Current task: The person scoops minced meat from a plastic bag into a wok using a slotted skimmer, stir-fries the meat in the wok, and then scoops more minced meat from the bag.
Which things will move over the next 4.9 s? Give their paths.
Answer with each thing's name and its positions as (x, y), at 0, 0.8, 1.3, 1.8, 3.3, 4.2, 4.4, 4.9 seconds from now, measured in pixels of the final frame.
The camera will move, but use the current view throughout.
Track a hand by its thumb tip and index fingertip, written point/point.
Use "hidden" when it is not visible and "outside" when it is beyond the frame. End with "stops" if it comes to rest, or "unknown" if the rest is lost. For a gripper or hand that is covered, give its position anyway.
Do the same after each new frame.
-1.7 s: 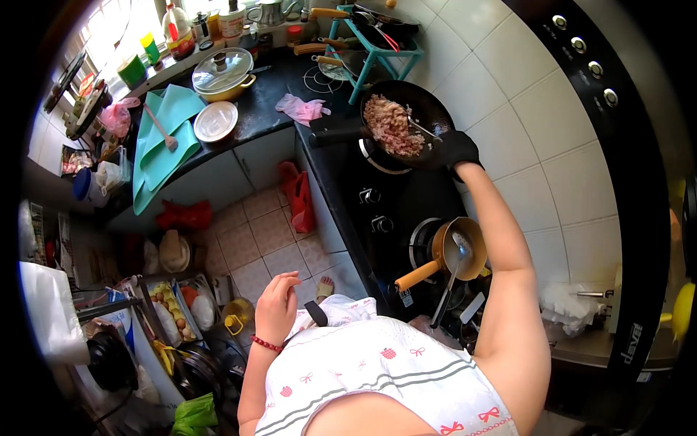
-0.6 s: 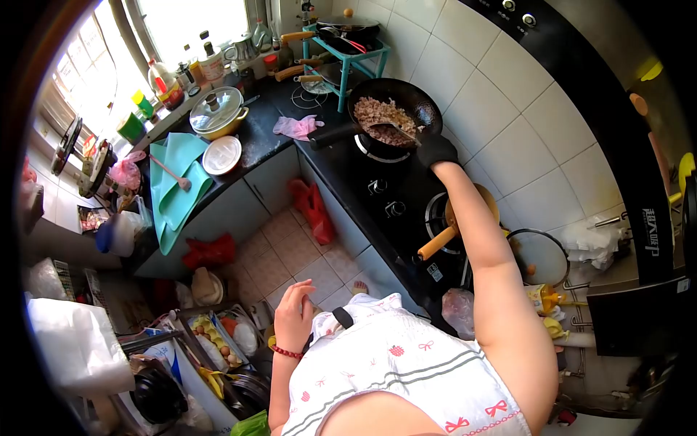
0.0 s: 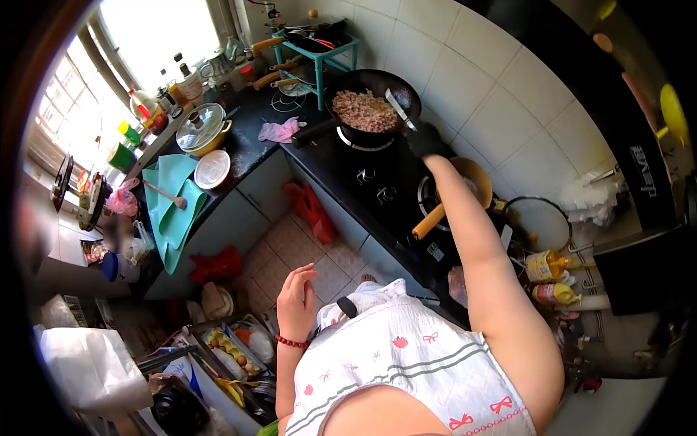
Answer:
long-handled metal ladle: (400, 110) (549, 281) (518, 333) (516, 314) (506, 300) (509, 314) (486, 308) (515, 325)
plastic bag of minced meat: (458, 286) (458, 286) (473, 288) (479, 292) (468, 294) stops
left hand: (308, 283)/(314, 276) (443, 297)/(451, 294) (508, 280)/(505, 279) (522, 288)/(523, 281) (500, 289)/(503, 278) unknown
right hand: (407, 130)/(411, 127) (538, 323)/(533, 317) (511, 367)/(520, 357) (519, 331)/(520, 321) (511, 319)/(511, 311) (507, 334)/(511, 323) (486, 334)/(492, 324) (526, 333)/(518, 337)

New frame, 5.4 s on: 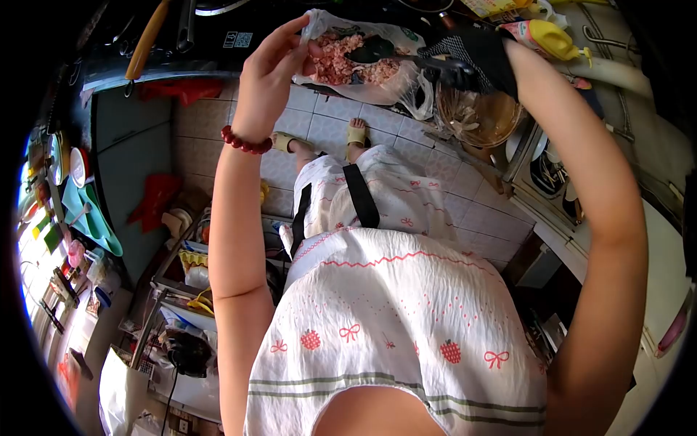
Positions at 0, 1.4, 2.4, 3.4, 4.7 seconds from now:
long-handled metal ladle: (412, 59) (400, 97) (364, 82) (367, 79) (341, 77)
plastic bag of minced meat: (359, 63) (382, 60) (397, 57) (397, 50) (393, 47)
left hand: (302, 48)/(311, 20) (318, 36)/(308, 30) (342, 39)/(341, 27) (334, 15)/outside (339, 27)/(342, 9)
right hand: (424, 44)/(423, 60) (416, 135)/(405, 124) (368, 107)/(370, 109) (389, 114)/(375, 103) (344, 101)/(337, 97)

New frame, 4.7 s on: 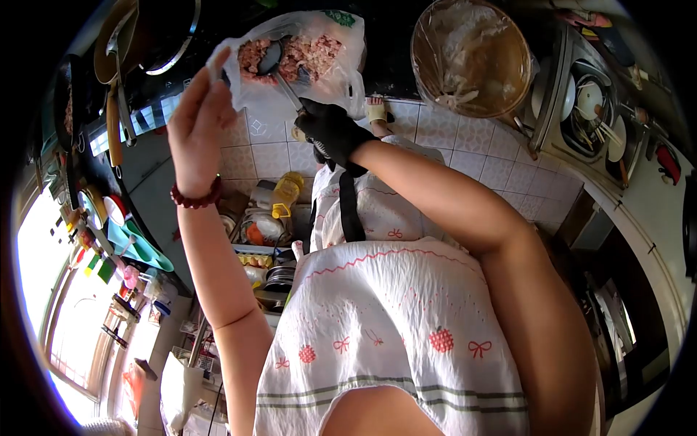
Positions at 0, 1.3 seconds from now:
long-handled metal ladle: (290, 94) (336, 118)
plastic bag of minced meat: (296, 62) (275, 81)
left hand: (216, 86)/(222, 55) (200, 94)/(204, 64)
right hand: (299, 120)/(295, 114) (362, 164)/(356, 144)

